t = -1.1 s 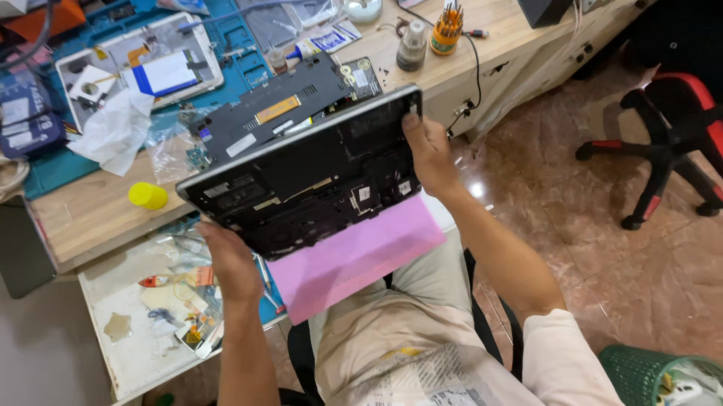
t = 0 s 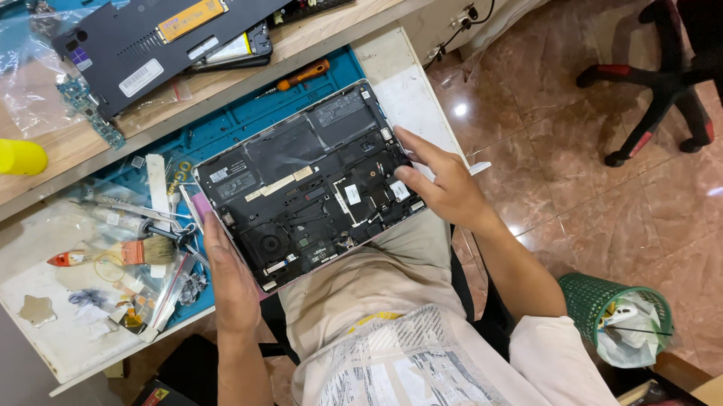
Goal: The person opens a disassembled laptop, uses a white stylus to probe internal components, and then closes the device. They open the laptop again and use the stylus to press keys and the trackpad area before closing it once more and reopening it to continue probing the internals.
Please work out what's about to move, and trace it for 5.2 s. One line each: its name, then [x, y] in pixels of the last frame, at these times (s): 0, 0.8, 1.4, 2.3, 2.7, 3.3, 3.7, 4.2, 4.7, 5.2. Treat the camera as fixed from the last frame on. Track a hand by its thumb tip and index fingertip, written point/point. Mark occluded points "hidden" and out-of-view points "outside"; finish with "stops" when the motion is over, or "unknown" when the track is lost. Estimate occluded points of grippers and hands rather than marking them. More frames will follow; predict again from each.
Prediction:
left hand: [213, 248]/[203, 211] [376, 248]/[373, 234] [373, 248]/[370, 235] [373, 233]/[373, 229] [392, 214]/[389, 204] [400, 200]/[389, 203] [390, 196]/[384, 200] [391, 197]/[384, 201] [391, 197]/[377, 194] [373, 192]/[363, 188]
right hand: [400, 172]/[395, 131] [391, 208]/[396, 212] [392, 205]/[406, 173] [397, 193]/[403, 149] [407, 187]/[409, 148] [432, 172]/[431, 146] [445, 168]/[440, 149] [452, 164]/[444, 151] [441, 171]/[440, 160] [391, 203]/[401, 185]

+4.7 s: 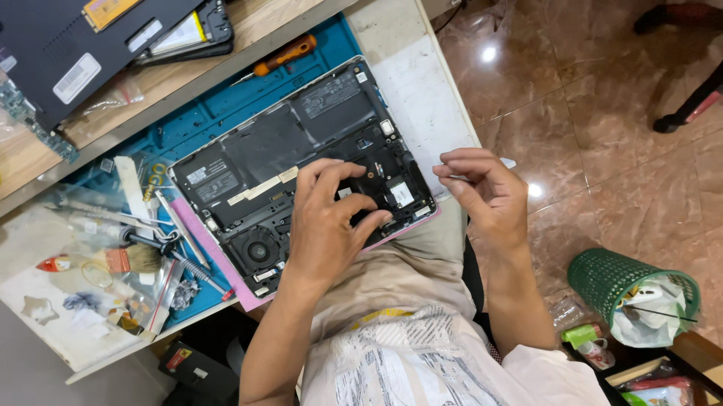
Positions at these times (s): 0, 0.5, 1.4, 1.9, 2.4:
left hand: [390, 212]/[373, 208] [367, 211]/[354, 207] [369, 241]/[365, 237] [370, 241]/[365, 244] [370, 241]/[374, 240]
right hand: [451, 178]/[451, 163] [390, 215]/[402, 196] stops

